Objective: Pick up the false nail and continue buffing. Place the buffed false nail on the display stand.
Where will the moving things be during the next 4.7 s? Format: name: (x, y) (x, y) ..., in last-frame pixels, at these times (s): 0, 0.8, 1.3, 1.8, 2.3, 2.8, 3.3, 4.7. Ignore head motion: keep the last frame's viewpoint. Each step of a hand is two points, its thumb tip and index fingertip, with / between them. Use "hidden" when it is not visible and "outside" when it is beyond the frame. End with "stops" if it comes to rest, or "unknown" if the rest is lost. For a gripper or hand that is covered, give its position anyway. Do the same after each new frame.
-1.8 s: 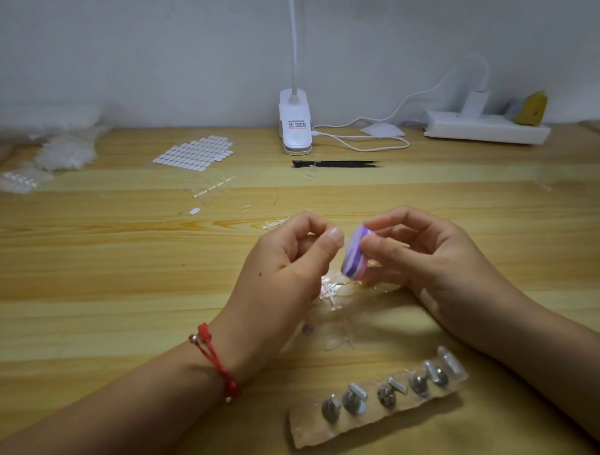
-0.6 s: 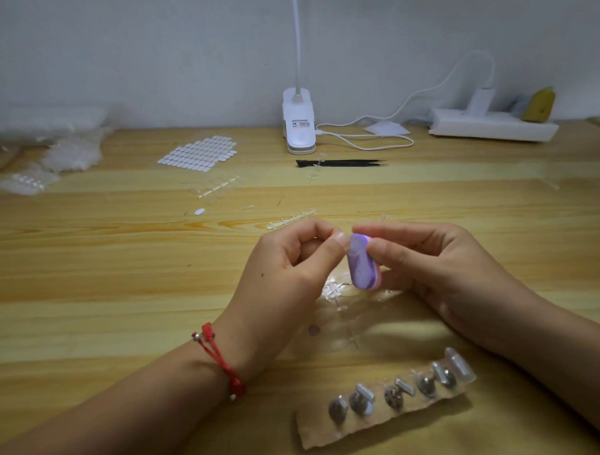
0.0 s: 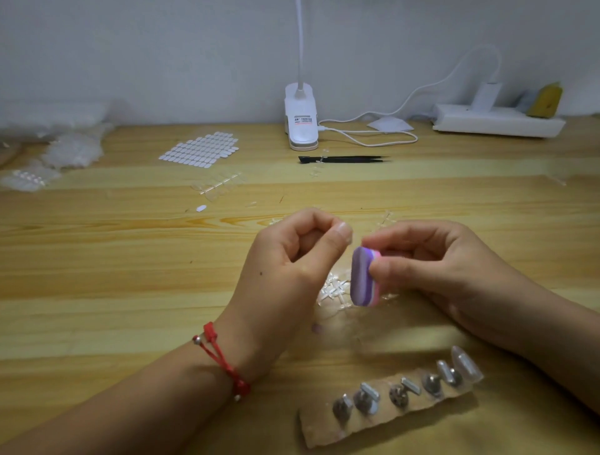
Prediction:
purple and pink nail buffer: (365, 276) (374, 233) (402, 236) (422, 240) hidden hidden hidden hidden
clear false nail: (350, 228) (360, 229) (362, 229) (370, 230) (375, 240) (377, 234) (460, 366) (445, 368)
left hand: (352, 228)/(353, 252) (359, 227)/(363, 241) (356, 226)/(365, 237) (367, 235)/(372, 238) (397, 257)/(379, 251) (401, 258)/(381, 231) (514, 418)/(467, 374) (492, 397)/(437, 363)
right hand: (381, 273)/(359, 244) (400, 231)/(381, 213) (401, 226)/(399, 211) (384, 235)/(364, 238) (382, 230)/(384, 267) (384, 229)/(374, 264) (393, 218)/(384, 248) (393, 217)/(384, 247)

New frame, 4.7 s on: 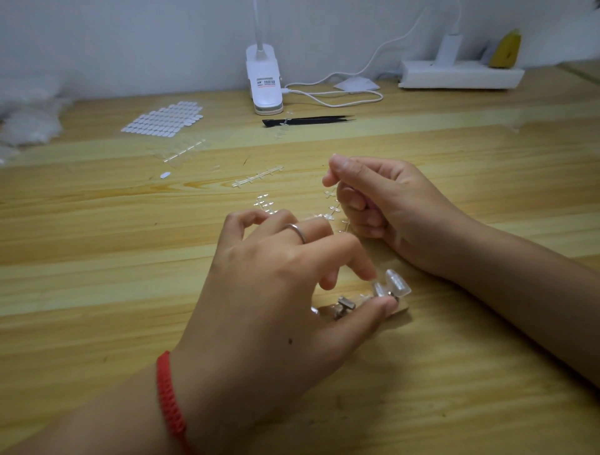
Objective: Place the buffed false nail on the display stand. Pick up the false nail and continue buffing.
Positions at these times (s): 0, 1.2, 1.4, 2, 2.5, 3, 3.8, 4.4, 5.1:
purple and pink nail buffer: hidden hidden hidden hidden (347, 199) (354, 185) (352, 191) stops
clear false nail: hidden hidden hidden hidden hidden (289, 195) (290, 201) (291, 204) (293, 211)
clear plastic strip of false nails: (300, 254) (300, 254) (303, 254) (290, 219) (299, 199) (308, 181) (306, 187) (308, 192) (305, 198)
left hand: (409, 301)/(371, 283) (312, 287)/(294, 256) (313, 287)/(296, 254) (307, 263)/(289, 235) (311, 241)/(289, 214) (285, 204)/(285, 206) (286, 205)/(286, 207) (292, 210)/(292, 212) (294, 217)/(299, 214)
right hand: (333, 159)/(327, 188) (332, 172)/(329, 178) (330, 172)/(328, 177) (323, 172)/(324, 176) (306, 213)/(299, 163) (317, 198)/(315, 150) (311, 208)/(305, 167) (308, 209)/(302, 169) (311, 221)/(303, 182)

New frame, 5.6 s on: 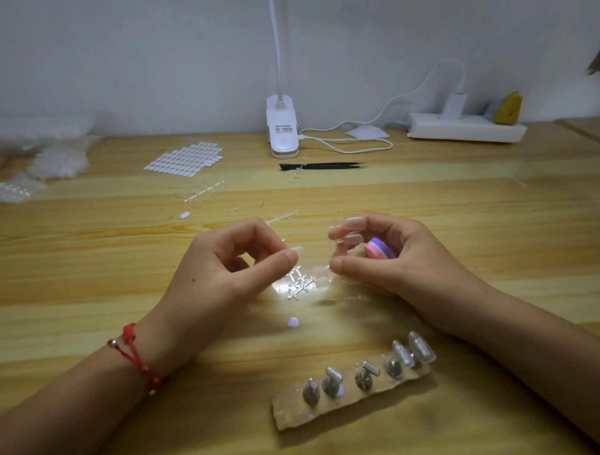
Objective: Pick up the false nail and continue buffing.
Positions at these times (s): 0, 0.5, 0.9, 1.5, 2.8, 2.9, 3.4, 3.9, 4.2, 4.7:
purple and pink nail buffer: (379, 250) (373, 237) (339, 240) (339, 249) (338, 248) (336, 255) stops
clear false nail: (298, 251) (307, 239) (334, 238) (327, 243) (331, 240) (326, 235) (329, 237) stops
clear plastic strip of false nails: (337, 249) (307, 281) stops
left hand: (308, 262)/(289, 268) (307, 244)/(302, 255) (334, 240)/(331, 250) (330, 244)/(323, 256) (331, 240)/(331, 255) (326, 237)/(323, 252) (329, 242)/(329, 257) (330, 239)/(330, 254) (328, 243)/(330, 256) (338, 243)/(327, 255)
right hand: (332, 269)/(322, 236) (368, 238)/(338, 200) (347, 245)/(334, 202) (344, 243)/(322, 215) (344, 244)/(327, 223) (341, 249)/(325, 228) (334, 249)/(324, 228) (339, 253)/(324, 231) (331, 255)/(323, 230) (336, 262)/(324, 244)

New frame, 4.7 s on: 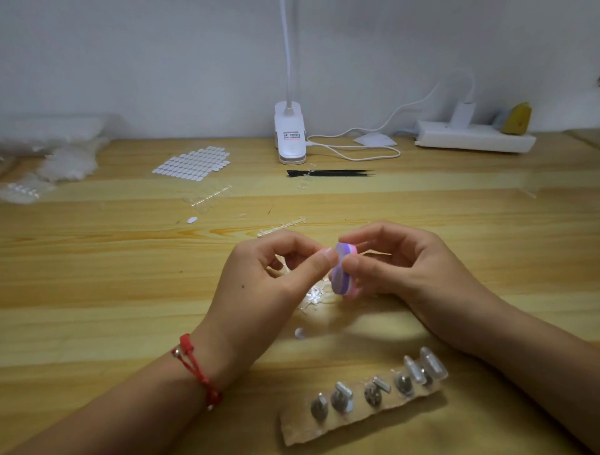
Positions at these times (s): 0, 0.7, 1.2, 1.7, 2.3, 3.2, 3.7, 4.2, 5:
purple and pink nail buffer: (344, 268) (342, 273) (347, 262) (343, 277) (351, 253) (341, 268) (341, 274) (342, 266) (342, 270)
left hand: (348, 254)/(337, 266) (343, 255)/(337, 267) (342, 257)/(339, 267) (334, 247)/(333, 254) (346, 257)/(340, 271) (342, 254)/(338, 270) (346, 249)/(334, 267) (343, 248)/(341, 268) (334, 244)/(331, 259)
right hand: (346, 273)/(334, 254) (346, 276)/(346, 254) (352, 269)/(350, 246) (351, 277)/(345, 253) (369, 253)/(350, 234) (351, 263)/(340, 241) (348, 264)/(332, 243) (346, 255)/(334, 238) (357, 256)/(337, 242)

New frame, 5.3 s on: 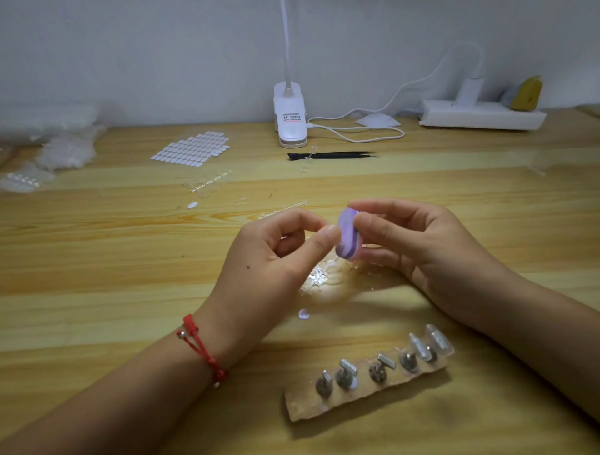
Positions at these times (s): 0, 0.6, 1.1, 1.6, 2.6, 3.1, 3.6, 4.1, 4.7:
purple and pink nail buffer: (349, 234) (346, 255) (353, 238) (357, 243) (355, 241) (354, 258) (356, 240) (353, 225) (359, 207)
clear false nail: (341, 231) (339, 231) (346, 224) (346, 231) (348, 235) (344, 237) (349, 234) (336, 224) (331, 222)
left hand: (343, 225)/(339, 243) (339, 226)/(333, 242) (344, 229)/(345, 231) (349, 232)/(347, 239) (347, 233)/(345, 242) (347, 233)/(345, 242) (347, 233)/(346, 240) (337, 223)/(339, 230) (332, 220)/(328, 231)
right hand: (360, 230)/(342, 212) (347, 253)/(335, 228) (371, 228)/(349, 212) (360, 231)/(340, 213) (369, 234)/(348, 219) (364, 246)/(338, 231) (375, 236)/(348, 219) (376, 221)/(357, 196) (380, 207)/(368, 187)

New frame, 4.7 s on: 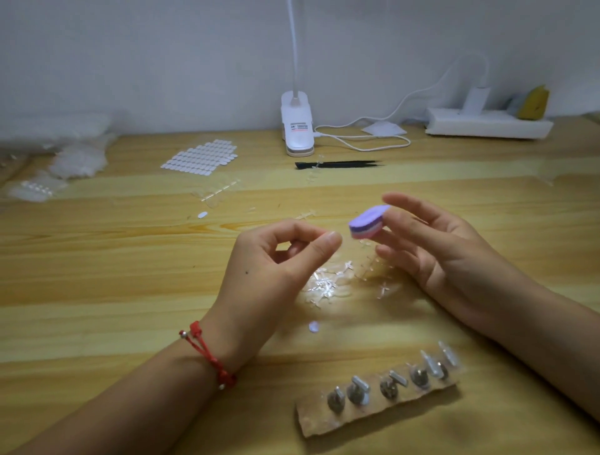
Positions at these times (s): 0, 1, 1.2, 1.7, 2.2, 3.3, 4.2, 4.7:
purple and pink nail buffer: (369, 221) (347, 256) (359, 236) (354, 240) (368, 223) (356, 250) stops
right hand: (391, 222)/(378, 202) (362, 262)/(353, 223) (382, 241)/(368, 206) (377, 241)/(365, 209) (391, 229)/(380, 202) (367, 257)/(363, 226) (371, 256)/(363, 223) (367, 260)/(369, 218)

